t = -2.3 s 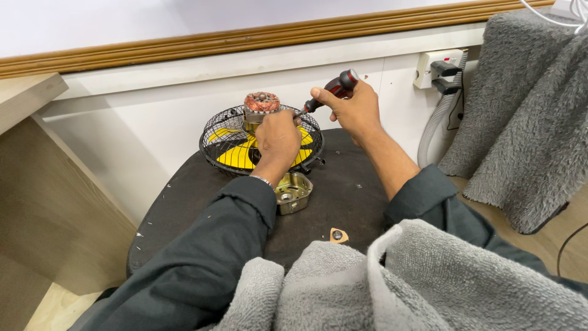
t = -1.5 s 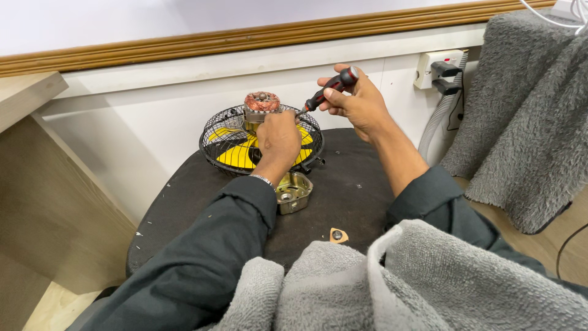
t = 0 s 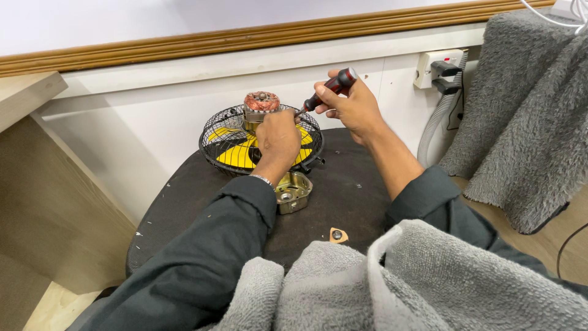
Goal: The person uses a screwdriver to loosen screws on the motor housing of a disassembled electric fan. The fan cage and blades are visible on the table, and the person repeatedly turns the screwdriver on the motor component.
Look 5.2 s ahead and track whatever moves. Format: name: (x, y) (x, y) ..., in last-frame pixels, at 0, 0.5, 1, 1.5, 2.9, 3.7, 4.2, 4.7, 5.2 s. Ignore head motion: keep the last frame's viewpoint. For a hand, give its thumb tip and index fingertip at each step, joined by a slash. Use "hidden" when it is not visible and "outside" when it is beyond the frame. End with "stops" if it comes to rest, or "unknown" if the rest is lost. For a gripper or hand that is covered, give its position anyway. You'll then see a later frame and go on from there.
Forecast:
right hand: (318, 86)/(329, 76) (322, 85)/(333, 80) (315, 75)/(328, 85) (322, 93)/(329, 99) (322, 91)/(328, 85) (323, 93)/(331, 94) (321, 95)/(329, 94) (320, 101)/(326, 97) (317, 104)/(325, 102)

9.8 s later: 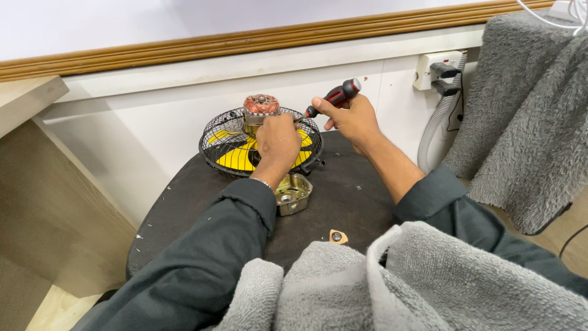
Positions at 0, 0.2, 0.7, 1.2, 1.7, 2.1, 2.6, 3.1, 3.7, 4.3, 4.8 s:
red and black screwdriver: (326, 101) (323, 98) (324, 98) (314, 77) (317, 91) (323, 89) (327, 82) (314, 87) (307, 98) (303, 99) (300, 96)
caged fan with yellow blades and exposed motor: (262, 139) (262, 139) (262, 137) (260, 139) (263, 138) (275, 139) (275, 143) (264, 142) stops
left hand: (295, 127)/(294, 126) (294, 125)/(293, 124) (293, 124)/(294, 122) (286, 112)/(284, 106) (234, 114)/(219, 108) (238, 125)/(223, 124) (240, 128)/(242, 126) (263, 119)/(261, 111) (279, 116)/(281, 106) (274, 114)/(279, 107) (273, 111)/(278, 108)
right hand: (316, 104)/(323, 108) (319, 106)/(321, 89) (311, 103)/(319, 106) (302, 73)/(307, 78) (313, 77)/(314, 90) (317, 72)/(320, 82) (320, 64)/(324, 72) (309, 76)/(313, 83) (292, 94)/(304, 105) (304, 84)/(315, 89) (306, 92)/(322, 88)

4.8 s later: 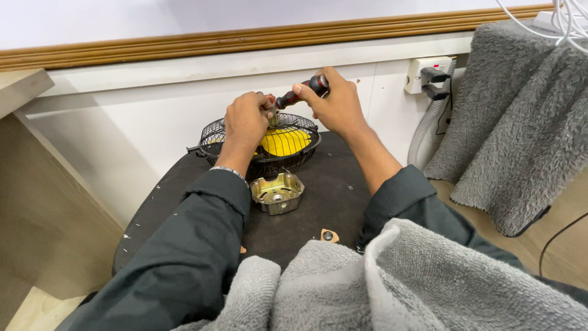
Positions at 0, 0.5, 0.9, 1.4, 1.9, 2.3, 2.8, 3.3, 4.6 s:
right hand: (301, 92)/(316, 89) (297, 87)/(308, 79) (305, 77)/(316, 88) (308, 78)/(316, 88) (306, 83)/(308, 83) (301, 85)/(313, 100) (309, 86)/(315, 100) (303, 84)/(316, 92) (310, 88)/(316, 67)

